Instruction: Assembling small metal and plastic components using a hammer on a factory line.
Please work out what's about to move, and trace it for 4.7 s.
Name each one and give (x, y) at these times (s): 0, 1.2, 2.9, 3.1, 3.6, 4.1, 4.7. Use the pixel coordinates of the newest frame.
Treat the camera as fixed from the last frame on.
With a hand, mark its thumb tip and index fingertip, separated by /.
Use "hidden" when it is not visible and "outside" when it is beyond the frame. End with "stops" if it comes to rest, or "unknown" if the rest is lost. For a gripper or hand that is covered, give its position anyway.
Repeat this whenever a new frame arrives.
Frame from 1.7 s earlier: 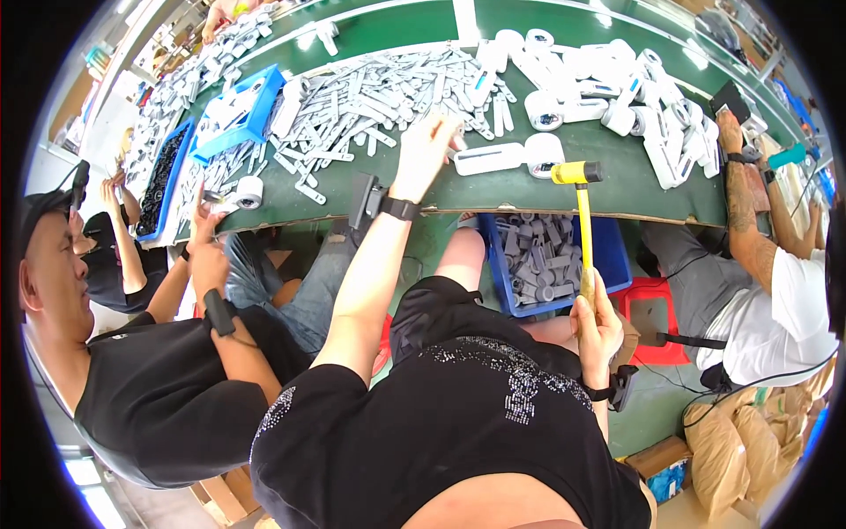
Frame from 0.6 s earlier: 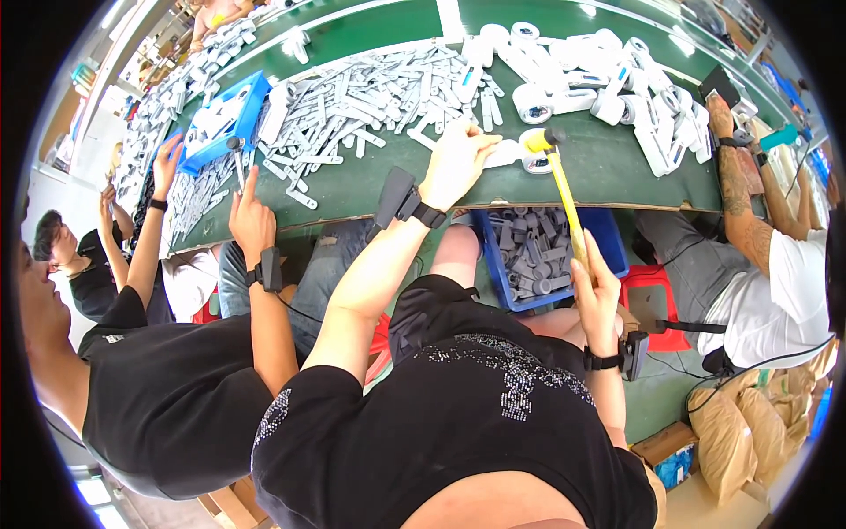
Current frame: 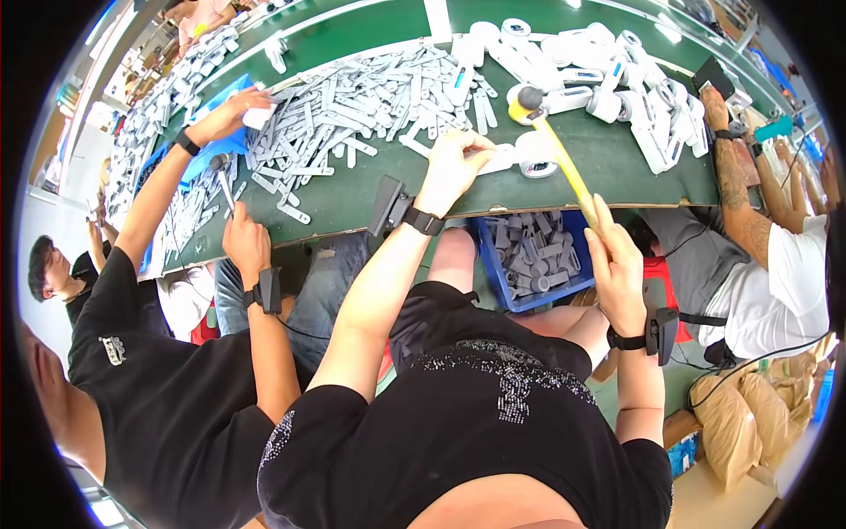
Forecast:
yellow-handled mallet: (566, 165) (520, 197) (574, 207) (568, 205) (581, 201) (588, 220) (571, 220)
white plastic fan housing: (514, 156) (500, 164) (337, 87) (360, 52) (363, 21) stops
white plastic fan housing: (461, 67) (461, 67) (461, 67) (461, 67) (470, 58) (489, 127) (489, 163)
left hand: (487, 155)/(488, 150) (481, 173)/(446, 129) (356, 122)/(368, 119) (370, 73)/(370, 84) (480, 79)/(460, 74) (476, 147)/(466, 130) (426, 126)/(443, 120)
right hand: (590, 234)/(598, 196) (555, 246)/(551, 211) (579, 277)/(586, 245) (577, 274)/(583, 242) (586, 268)/(593, 239) (588, 290)/(597, 261) (576, 294)/(586, 262)

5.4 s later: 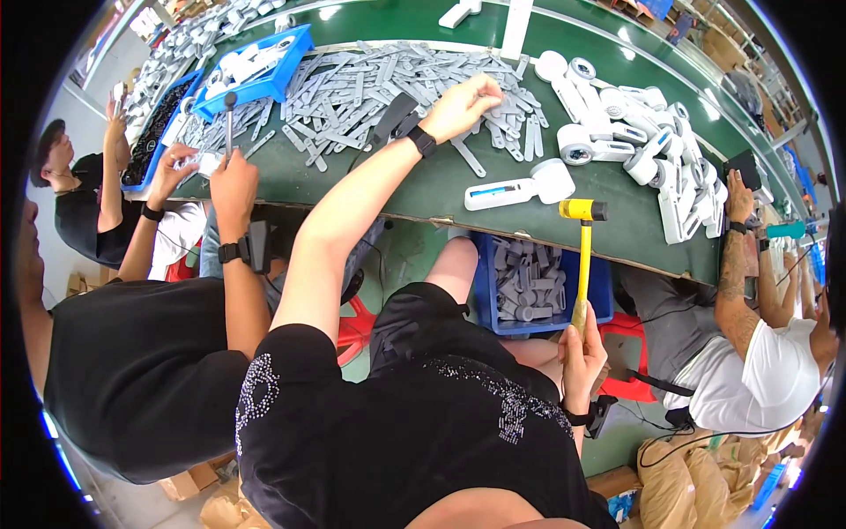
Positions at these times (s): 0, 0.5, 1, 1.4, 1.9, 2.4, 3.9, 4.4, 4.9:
yellow-handled mallet: (584, 259) (589, 271) (590, 276) (589, 278) (583, 268) (569, 233) (572, 223) (572, 216) (560, 220)
gray handle cover strip: (492, 98) (511, 179) (501, 156) (514, 188) (520, 190) (521, 192) (520, 189) (512, 185) (509, 184)
left hand: (499, 108)/(500, 104) (505, 181)/(512, 173) (497, 168)/(497, 146) (509, 197)/(512, 171) (512, 195)/(513, 182) (513, 193)/(519, 177) (508, 192)/(512, 188) (502, 197)/(494, 175) (501, 200)/(495, 179)
right hand: (569, 328)/(585, 301) (569, 340)/(586, 313) (570, 342)/(588, 316) (572, 343)/(587, 316) (569, 337)/(585, 310) (576, 292)/(588, 263) (591, 281)/(597, 249) (588, 286)/(599, 253) (575, 286)/(585, 252)

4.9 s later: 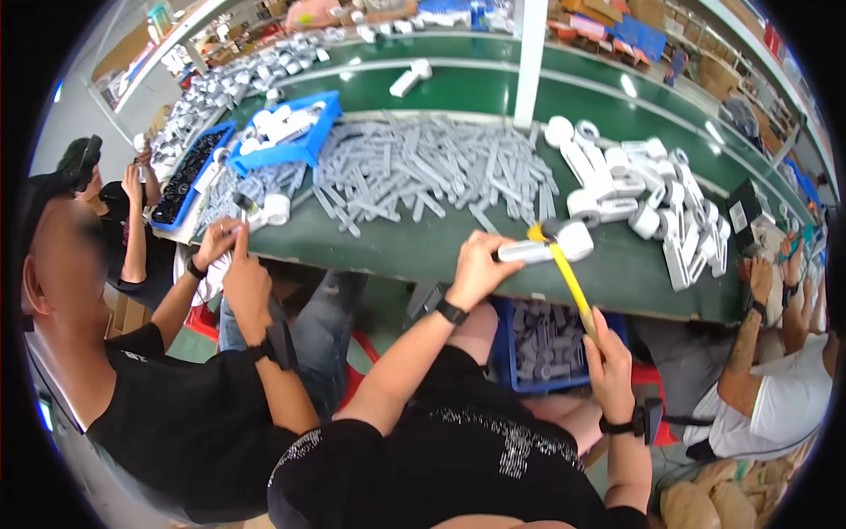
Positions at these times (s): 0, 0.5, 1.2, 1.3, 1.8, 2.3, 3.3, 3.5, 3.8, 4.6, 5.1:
yellow-handled mallet: (571, 280) (553, 284) (556, 285) (550, 288) (584, 283) (609, 316) (608, 318) (605, 321) (591, 309) (603, 239) (591, 247)
white plastic fan housing: (547, 247) (548, 244) (549, 244) (550, 242) (549, 245) (559, 275) (558, 266) (560, 267) (557, 267) (555, 264) (550, 251)
gray handle cover strip: (482, 220) (482, 220) (482, 220) (482, 220) (482, 220) (482, 220) (543, 240) (549, 252) (546, 257) (543, 258) (536, 250)
left hand: (519, 265)/(512, 245) (516, 263)/(508, 245) (519, 264)/(510, 248) (516, 263)/(504, 248) (520, 264)/(515, 243) (515, 252)/(527, 257) (533, 237)/(538, 232) (543, 251)/(548, 245) (537, 253)/(548, 247) (532, 253)/(541, 241) (527, 251)/(535, 235)
right hand: (588, 339)/(595, 308) (576, 338)/(580, 305) (577, 340)/(582, 311) (572, 341)/(579, 310) (596, 339)/(604, 311) (602, 379)/(617, 351) (593, 381)/(610, 355) (591, 384)/(609, 357) (578, 371)/(592, 344) (578, 284)/(598, 261) (583, 291)/(599, 266)

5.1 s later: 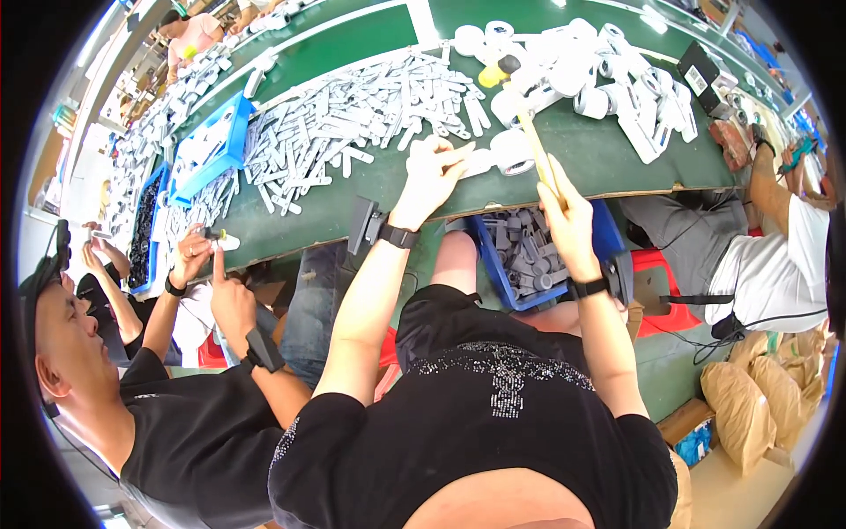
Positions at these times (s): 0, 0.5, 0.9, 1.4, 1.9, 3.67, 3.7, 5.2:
yellow-handled mallet: (534, 140) (530, 184) (544, 174) (531, 179) (541, 185) (508, 193) (506, 191) (538, 176)
left hand: (469, 165)/(471, 147) (464, 162)/(466, 153) (462, 164)/(467, 156) (471, 161)/(476, 151) (469, 159)/(472, 151) (453, 174)/(442, 159) (453, 175)/(442, 160) (460, 176)/(451, 162)
right hand: (541, 188)/(550, 157) (550, 229)/(554, 197) (564, 232)/(566, 196) (555, 239)/(558, 202) (564, 238)/(568, 203) (544, 238)/(542, 200) (543, 238)/(539, 200) (567, 232)/(567, 197)

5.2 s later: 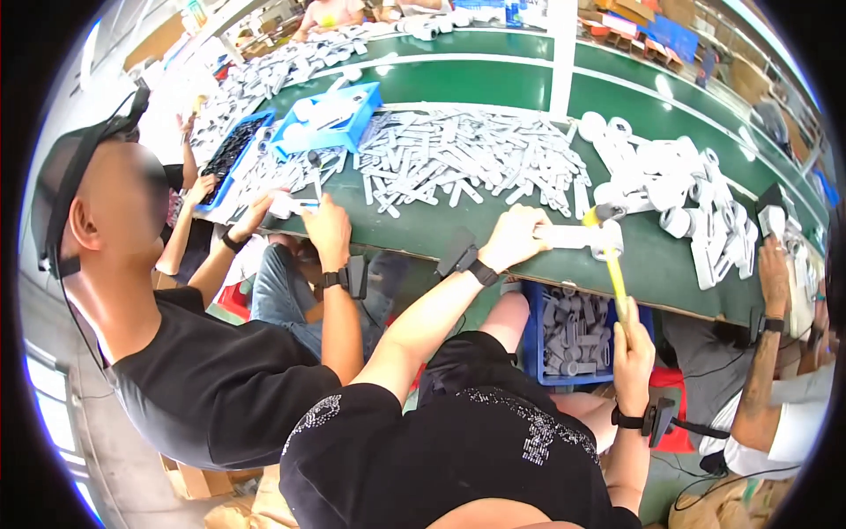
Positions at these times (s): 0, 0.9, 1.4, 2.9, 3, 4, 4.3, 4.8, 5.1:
yellow-handled mallet: (615, 271) (653, 303) (668, 332) (641, 312) (640, 311) (627, 307) (626, 308) stops
white plastic fan housing: (579, 237) (493, 84) (467, 81) stops
white plastic fan housing: (660, 180) (660, 180) (681, 205) (558, 236) (554, 233) (548, 223) stops
gray handle cover strip: hidden hidden hidden hidden hidden (511, 192) (529, 208) (535, 221) (536, 223)
left hand: (548, 246)/(545, 231) (506, 94)/(486, 80) (665, 237)/(663, 206) (547, 244)/(556, 250) (538, 235)/(551, 243) (522, 198)/(516, 191) (526, 218)/(533, 205) (529, 222)/(533, 208) (527, 224)/(533, 212)
right hand: (621, 327)/(632, 297) (631, 361)/(651, 338) (640, 386)/(660, 366) (619, 372)/(636, 350) (618, 371)/(636, 348) (610, 365)/(626, 340) (607, 367)/(624, 342) unknown

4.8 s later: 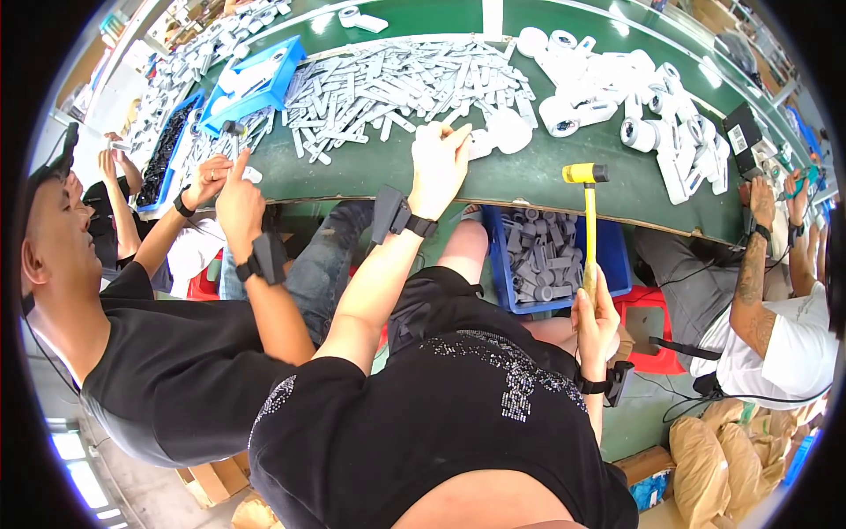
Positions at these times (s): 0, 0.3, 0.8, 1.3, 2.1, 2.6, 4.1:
yellow-handled mallet: (586, 223) (583, 221) (535, 176) (533, 175) (511, 177) (495, 183) (508, 191)
left hand: (468, 143)/(470, 129) (467, 146)/(471, 132) (466, 145)/(469, 131) (468, 147)/(467, 138) (457, 160)/(447, 150) (456, 160)/(443, 148) (460, 164)/(454, 154)

